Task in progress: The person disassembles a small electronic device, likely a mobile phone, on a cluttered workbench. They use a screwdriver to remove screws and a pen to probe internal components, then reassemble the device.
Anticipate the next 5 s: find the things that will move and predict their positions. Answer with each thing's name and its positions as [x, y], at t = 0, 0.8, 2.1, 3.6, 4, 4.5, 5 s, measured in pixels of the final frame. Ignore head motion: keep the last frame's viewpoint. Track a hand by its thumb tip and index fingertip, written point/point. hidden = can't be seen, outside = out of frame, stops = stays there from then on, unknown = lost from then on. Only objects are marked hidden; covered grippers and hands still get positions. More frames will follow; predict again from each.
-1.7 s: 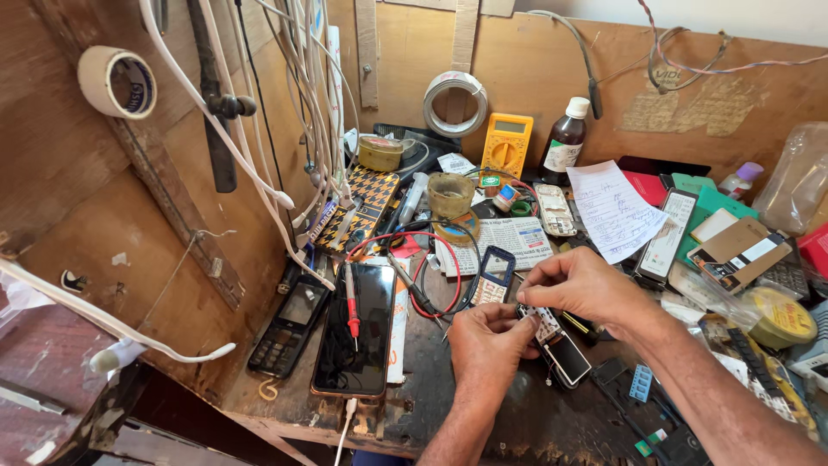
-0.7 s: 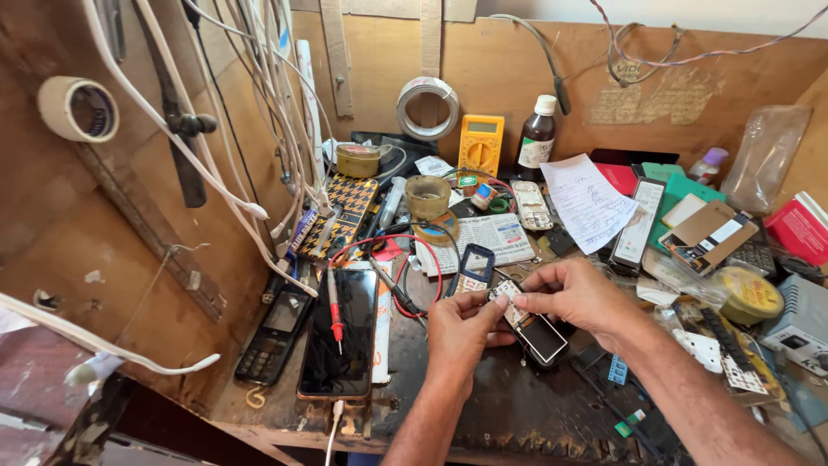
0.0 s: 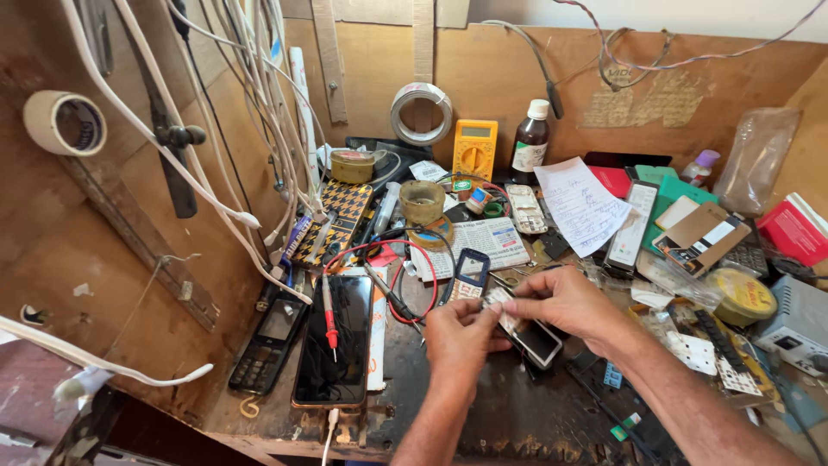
opened black keypad phone body: [524, 329] [479, 320] [501, 323] [510, 318] stops
left hand: [497, 303]/[493, 304] [491, 340]/[457, 309] [508, 352]/[482, 304] [517, 337]/[499, 305] stops
right hand: [507, 306]/[509, 310] [548, 282]/[541, 284] [507, 325]/[528, 289] [529, 318]/[535, 292] [526, 323]/[537, 300] [531, 300]/[530, 277] [527, 293]/[523, 271]

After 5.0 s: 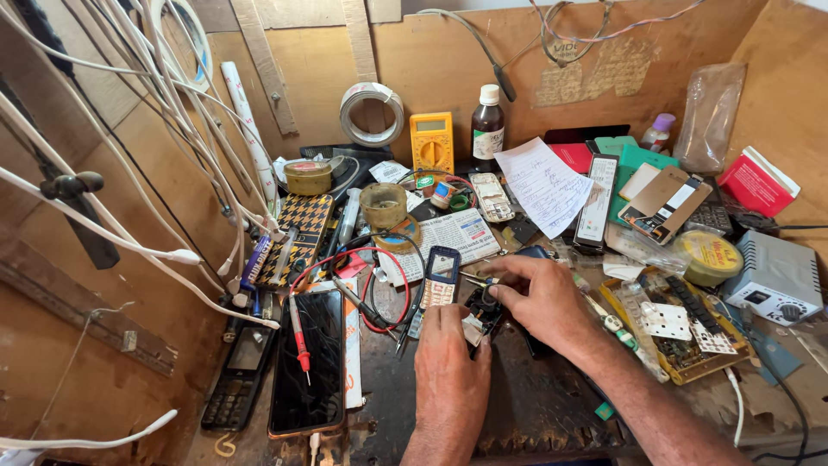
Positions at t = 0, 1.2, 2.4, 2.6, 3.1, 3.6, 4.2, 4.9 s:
right hand: [495, 292]/[489, 271] [495, 297]/[503, 293] [498, 296]/[472, 278] [486, 293]/[489, 281] [486, 296]/[477, 276] [494, 295]/[497, 285] [493, 296]/[501, 297] [492, 299]/[502, 298]

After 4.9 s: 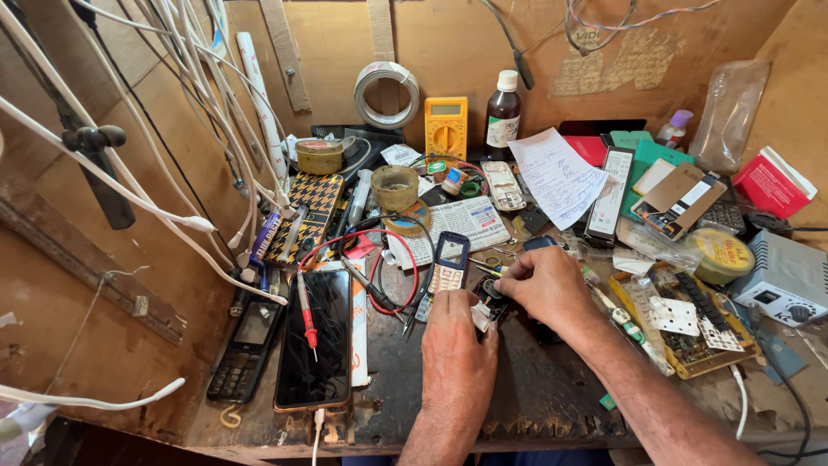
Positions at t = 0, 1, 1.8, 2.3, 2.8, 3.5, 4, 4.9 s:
right hand: [501, 286]/[511, 286] [489, 276]/[507, 282] [486, 281]/[509, 287] [504, 290]/[500, 262] [501, 288]/[498, 274] stops

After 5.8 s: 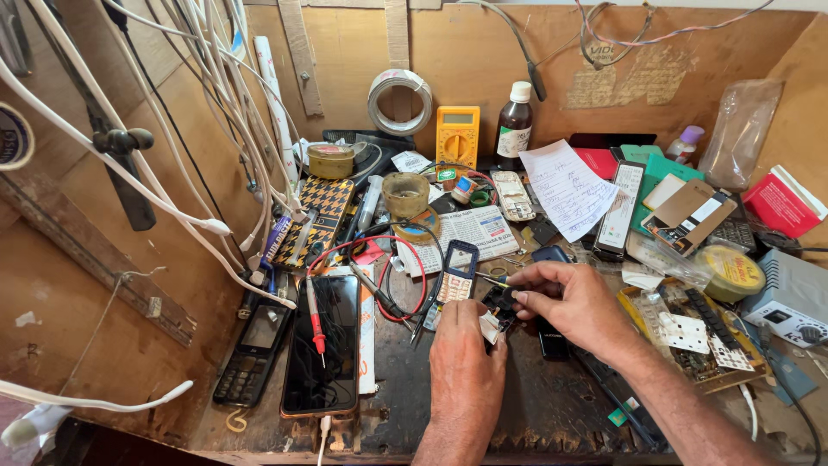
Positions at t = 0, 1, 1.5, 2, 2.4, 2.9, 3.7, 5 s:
right hand: [519, 297]/[511, 286] [511, 294]/[510, 293] [508, 293]/[511, 292] [507, 294]/[510, 290] [509, 297]/[509, 290] [519, 307]/[507, 280] [535, 312]/[533, 286] [522, 305]/[526, 295]

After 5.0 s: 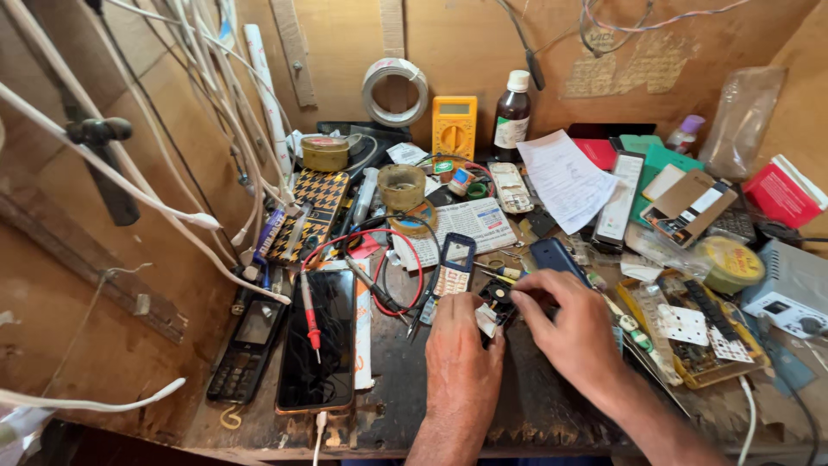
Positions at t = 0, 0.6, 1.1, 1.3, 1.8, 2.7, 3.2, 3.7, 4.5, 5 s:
right hand: [519, 298]/[522, 288] [503, 297]/[509, 290] [500, 300]/[511, 294] [497, 305]/[506, 297] [503, 304]/[510, 295] [501, 302]/[507, 293] [500, 299]/[506, 291] [513, 297]/[516, 286] stops

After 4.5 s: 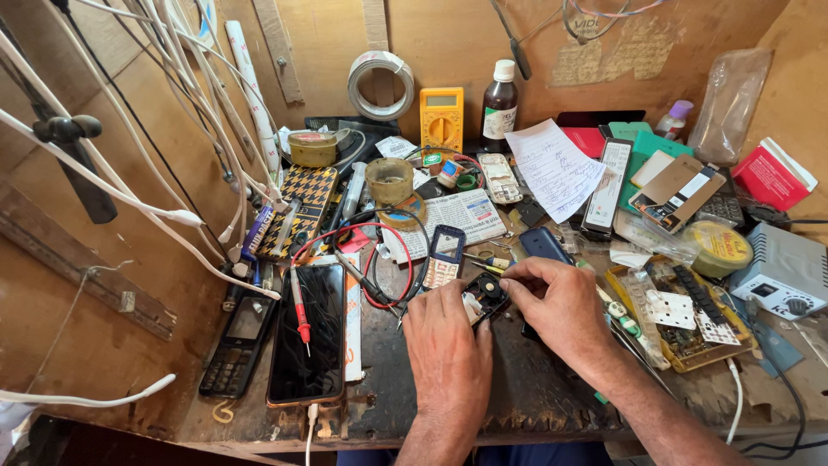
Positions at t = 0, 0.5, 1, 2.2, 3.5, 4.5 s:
thin black tweezers: [409, 302] hidden hidden [353, 272] hidden [556, 277]
left hand: [484, 329]/[459, 283] [482, 330]/[454, 284] [481, 325]/[455, 282] [404, 307]/[396, 308] [390, 243]/[384, 227] [479, 322]/[455, 269]
right hand: [506, 284]/[507, 274] [505, 284]/[506, 273] [496, 293]/[498, 288] [552, 285]/[556, 274] [541, 287]/[532, 261] [517, 285]/[515, 276]

